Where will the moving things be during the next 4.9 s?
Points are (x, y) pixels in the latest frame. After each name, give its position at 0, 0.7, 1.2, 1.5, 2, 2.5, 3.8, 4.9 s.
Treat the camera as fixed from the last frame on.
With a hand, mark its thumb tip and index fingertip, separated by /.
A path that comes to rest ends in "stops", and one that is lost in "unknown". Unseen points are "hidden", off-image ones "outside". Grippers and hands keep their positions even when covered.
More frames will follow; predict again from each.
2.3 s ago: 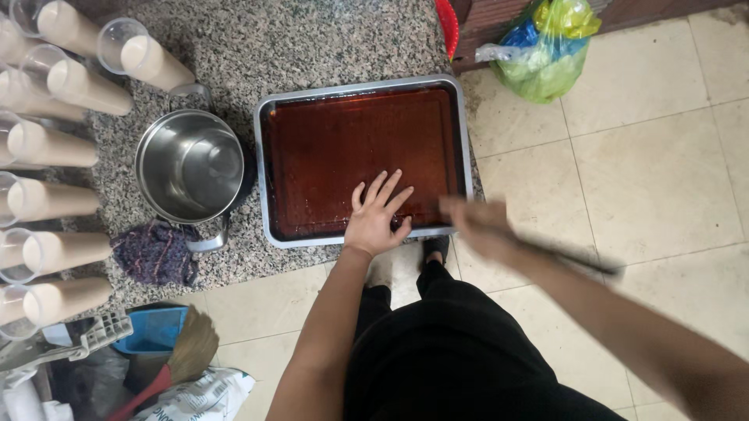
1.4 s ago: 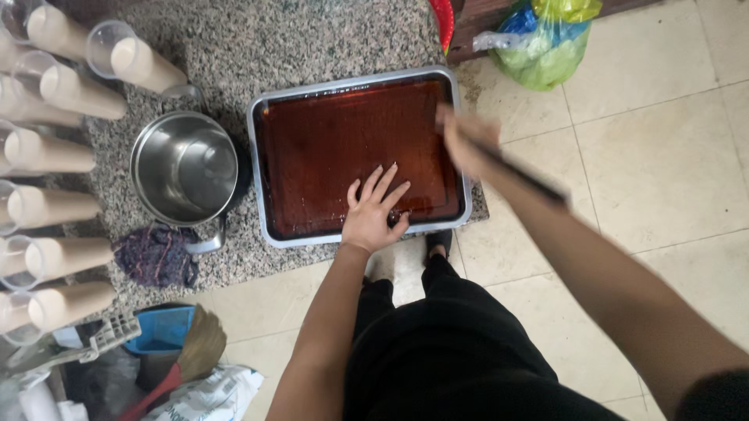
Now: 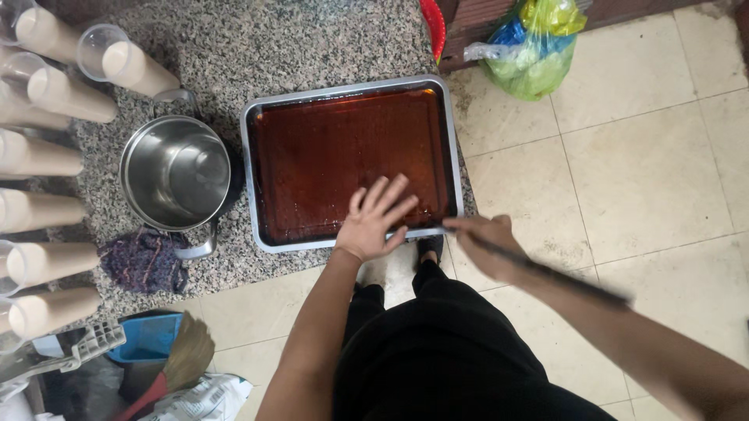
long knife with black handle: (532, 265) (530, 220) (533, 269) (535, 243) (532, 238) (533, 265) (514, 255) (469, 241)
left hand: (404, 230)/(414, 198) (407, 235)/(422, 214) (429, 237)/(443, 215) (432, 240)/(448, 214) (425, 246)/(438, 221) (422, 237)/(429, 210) (425, 240)/(433, 211) (401, 244)/(409, 218)
right hand: (457, 229)/(444, 219) (465, 171)/(456, 162) (470, 218)/(461, 201) (473, 195)/(464, 181) (465, 201)/(456, 192) (463, 222)/(454, 210) (455, 209)/(446, 194) (428, 204)/(422, 186)

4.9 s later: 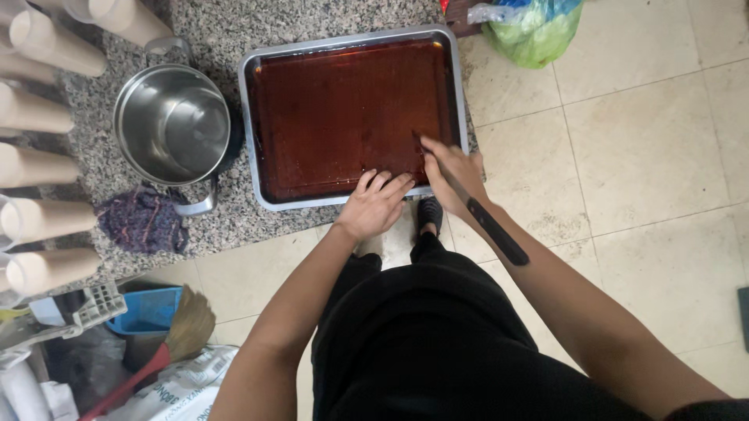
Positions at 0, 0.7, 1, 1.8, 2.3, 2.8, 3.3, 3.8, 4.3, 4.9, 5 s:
metal tray of dark red jelly: (353, 117) (353, 117) (369, 125) (398, 92) (400, 90) (398, 73) stops
long knife with black handle: (470, 202) (531, 242) (561, 239) (574, 203) (552, 178) (435, 83) (363, 26) (463, 216) (383, 36) (475, 202) (469, 170)
left hand: (402, 208)/(410, 182) (345, 167)/(345, 141) (273, 164)/(254, 155) (425, 186)/(428, 184) (359, 182)/(342, 149) (368, 206)/(345, 144) (372, 199)/(344, 139) (377, 199)/(351, 138) (375, 196)/(359, 155) (379, 197)/(362, 147) (378, 197)/(363, 150)
right hand: (430, 165)/(424, 148) (468, 180)/(459, 168) (507, 166)/(493, 151) (503, 137)/(490, 124) (472, 138)/(461, 127) (372, 63)/(363, 49) (309, 19)/(307, 17) (390, 189)/(381, 181) (324, 24)/(317, 19) (398, 186)/(388, 177) (387, 146)/(378, 139)

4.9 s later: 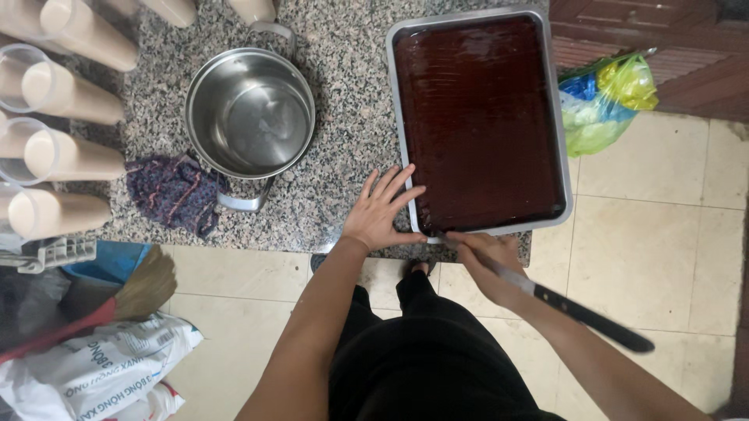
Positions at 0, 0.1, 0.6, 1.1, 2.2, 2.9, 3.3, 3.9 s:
long knife with black handle: (537, 290) (541, 258) (496, 102) (553, 275) (517, 254) (501, 114) (528, 206) (521, 239)
right hand: (459, 246)/(448, 231) (463, 204)/(451, 191) (442, 70)/(431, 64) (473, 219)/(459, 209) (460, 195)/(452, 178) (456, 67)/(449, 53) (464, 155)/(453, 155) (465, 214)/(464, 211)

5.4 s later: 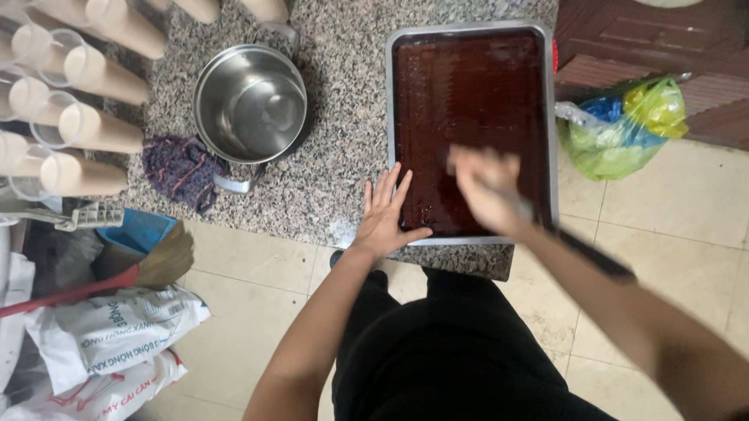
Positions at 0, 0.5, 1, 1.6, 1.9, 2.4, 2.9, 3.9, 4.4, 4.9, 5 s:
long knife with black handle: (541, 222) (519, 160) (528, 113) (551, 276) (529, 89) (561, 277) (518, 120) (546, 269) (541, 74) (572, 282) (574, 237)
left hand: (432, 237)/(408, 169) (432, 232)/(405, 170) (430, 232)/(401, 171) (434, 233)/(406, 172) (435, 230)/(403, 170) (437, 220)/(405, 172) (437, 229)/(402, 172) (444, 229)/(411, 172) (443, 231)/(415, 173) (442, 229)/(410, 179) (443, 225)/(407, 175)
right hand: (462, 165)/(452, 160) (453, 122)/(445, 120) (465, 72)/(461, 68) (471, 235)/(457, 228) (473, 50)/(468, 46) (477, 238)/(464, 232) (464, 86)/(459, 95) (466, 220)/(454, 210) (492, 44)/(485, 38) (483, 228)/(469, 221) (494, 186)/(483, 174)

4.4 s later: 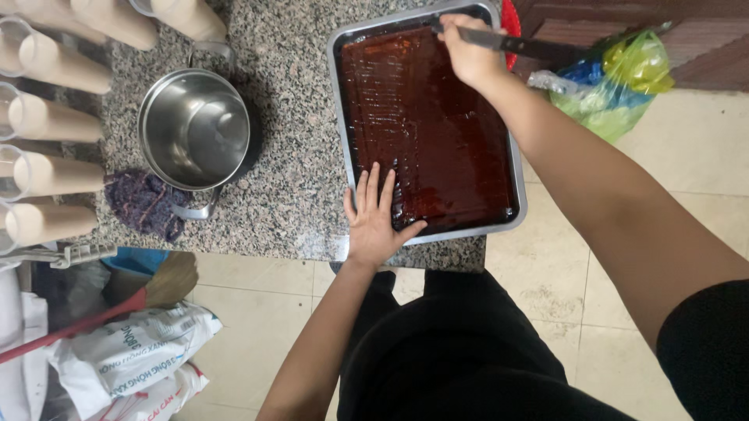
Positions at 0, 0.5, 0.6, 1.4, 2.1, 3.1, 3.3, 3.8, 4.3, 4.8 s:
long knife with black handle: (508, 43) (566, 263) (562, 216) (547, 262) (513, 222) (536, 92) (524, 67) (564, 152) (553, 220) (561, 75)
left hand: (427, 226)/(388, 171) (426, 225)/(386, 177) (425, 220)/(381, 174) (431, 208)/(416, 164) (425, 207)/(411, 169) (440, 225)/(418, 172) (437, 221)/(414, 170) (438, 218)/(421, 172) (437, 218)/(421, 175) (421, 216)/(405, 171)
right hand: (448, 20)/(443, 14) (466, 218)/(453, 212) (470, 173)/(458, 162) (464, 209)/(453, 197) (450, 159)/(443, 148) (474, 49)/(468, 39) (473, 32)/(469, 28) (482, 99)/(472, 91) (472, 172)/(460, 164) (509, 31)/(504, 24)

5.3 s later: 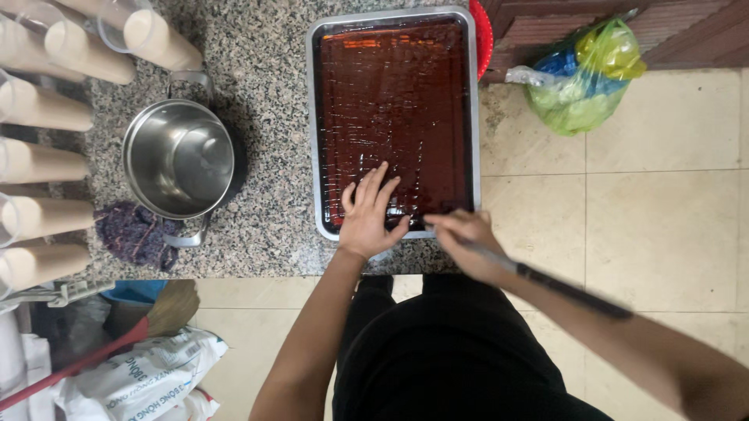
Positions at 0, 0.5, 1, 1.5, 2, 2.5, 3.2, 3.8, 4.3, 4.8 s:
long knife with black handle: (523, 270) (516, 85) (537, 224) (515, 240) (519, 117) (510, 298) (510, 256) (509, 186) (534, 255) (518, 288)
left hand: (405, 221)/(394, 178) (400, 222)/(402, 188) (405, 223)/(403, 190) (412, 235)/(419, 220) (411, 241)/(425, 224) (412, 241)/(424, 226) (416, 240)/(427, 224) stops
right hand: (437, 231)/(426, 221) (462, 45)/(454, 45) (455, 173)/(445, 164) (449, 186)/(436, 180) (469, 75)/(464, 68) (444, 239)/(438, 227) (445, 197)/(437, 184) (458, 140)/(453, 129) (454, 194)/(444, 194) (455, 232)/(449, 225)

